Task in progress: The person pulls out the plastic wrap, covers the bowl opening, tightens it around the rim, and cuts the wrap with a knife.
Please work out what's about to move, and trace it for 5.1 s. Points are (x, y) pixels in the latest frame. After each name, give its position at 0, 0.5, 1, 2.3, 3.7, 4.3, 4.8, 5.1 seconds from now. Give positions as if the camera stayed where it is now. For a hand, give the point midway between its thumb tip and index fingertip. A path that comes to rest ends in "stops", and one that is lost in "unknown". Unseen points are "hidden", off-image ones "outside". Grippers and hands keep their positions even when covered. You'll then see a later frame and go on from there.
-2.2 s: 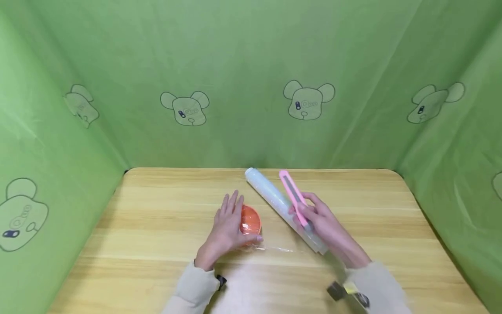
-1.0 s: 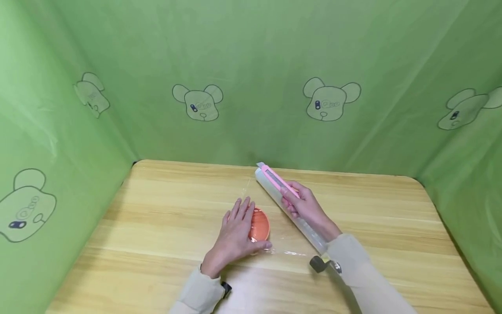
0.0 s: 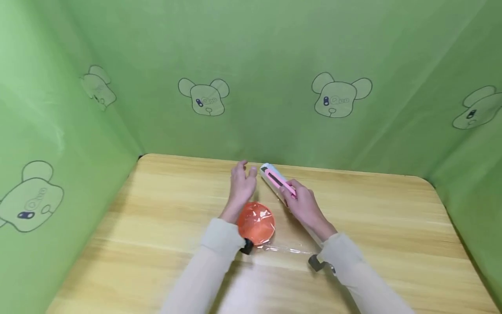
orange bowl: (256, 223) (256, 223) (256, 223) (256, 223) (256, 226) (262, 223) (268, 226) (268, 226)
left hand: (261, 165) (262, 177) (270, 185) (268, 180) (265, 184) (265, 185) (273, 183) (272, 184)

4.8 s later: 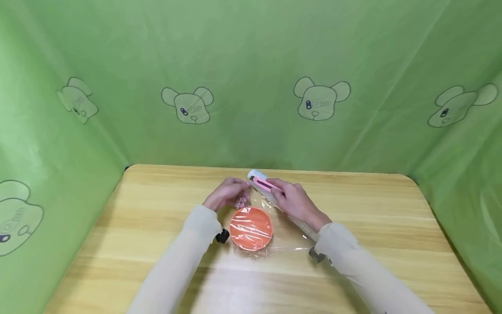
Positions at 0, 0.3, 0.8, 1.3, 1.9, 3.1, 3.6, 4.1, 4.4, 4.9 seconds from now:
pink utility knife: (275, 188) (274, 188) (275, 189) (277, 185) (271, 187) (272, 190) (275, 192) (286, 199) (295, 204) (317, 214)
right hand: (280, 184) (281, 185) (284, 186) (284, 181) (279, 184) (280, 187) (283, 190) (293, 197) (303, 201) (323, 212)

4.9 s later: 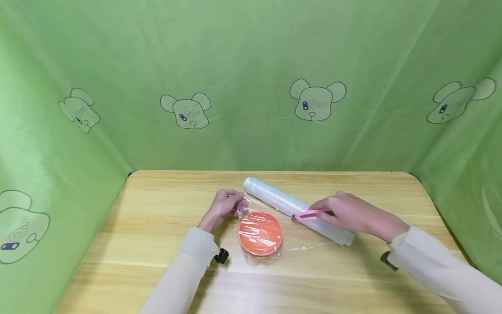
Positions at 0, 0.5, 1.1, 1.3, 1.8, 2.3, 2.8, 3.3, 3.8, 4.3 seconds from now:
pink utility knife: (318, 215) (340, 227) (363, 241) (372, 248) (390, 257) (380, 239) (391, 258) (396, 269) (396, 265) (392, 261)
left hand: (257, 196) (256, 196) (255, 197) (256, 197) (253, 197) (252, 199) (249, 198) (251, 201) (247, 200) (251, 207)
right hand: (324, 212) (346, 223) (369, 237) (376, 243) (400, 254) (388, 238) (394, 252) (406, 266) (405, 262) (406, 259)

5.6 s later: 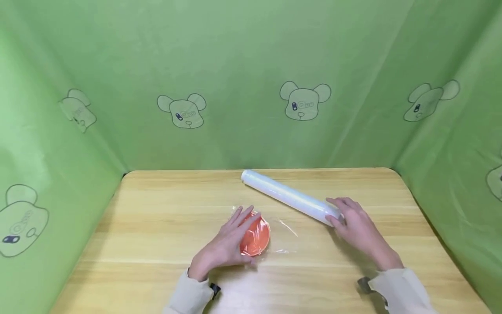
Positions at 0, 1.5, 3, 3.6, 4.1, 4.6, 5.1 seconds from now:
orange bowl: (252, 235) (251, 232) (258, 220) (253, 210) (253, 210) (248, 206) (248, 204)
roll of plastic wrap: (293, 198) (296, 187) stops
clear plastic wrap sheet: (263, 235) (260, 233) (264, 222) (262, 216) (262, 216) (259, 214) (259, 212)
left hand: (270, 236) (265, 226) (256, 202) (250, 198) (250, 199) (247, 196) (245, 196)
right hand: (337, 207) (287, 217) (290, 214) (297, 203) (292, 216) (289, 214) (295, 207)

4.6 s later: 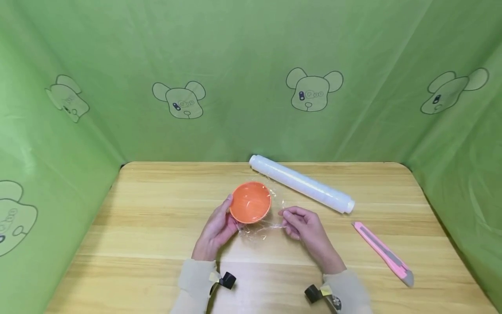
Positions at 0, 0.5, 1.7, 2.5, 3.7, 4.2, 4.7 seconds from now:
orange bowl: (250, 202) (250, 200) (249, 200) (258, 208) (260, 215) (260, 215) (266, 223)
clear plastic wrap sheet: (261, 211) (262, 209) (260, 209) (262, 214) (267, 218) (267, 219) (270, 222)
left hand: (248, 193) (247, 192) (249, 192) (260, 196) (267, 201) stops
right hand: (294, 212) (300, 205) (296, 217) (290, 218) (296, 213) (298, 213) (312, 198)

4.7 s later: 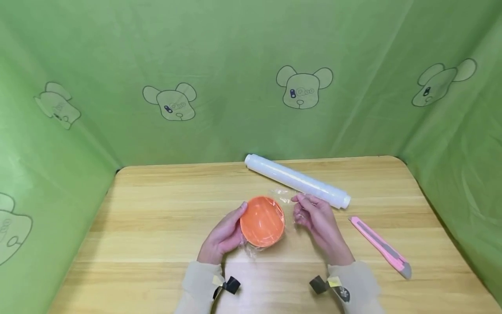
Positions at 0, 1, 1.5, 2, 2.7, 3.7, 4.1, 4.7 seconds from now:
orange bowl: (262, 222) (259, 212) (258, 217) (252, 214) (251, 208) (262, 215) (250, 194) (259, 203)
clear plastic wrap sheet: (266, 221) (261, 216) (260, 222) (255, 218) (254, 212) (262, 220) (252, 200) (260, 205)
left hand: (264, 202) (257, 196) (259, 199) (252, 196) (249, 191) (260, 198) (247, 189) (255, 191)
right hand: (307, 195) (287, 208) (286, 220) (287, 220) (294, 204) (287, 203) (277, 221) (282, 213)

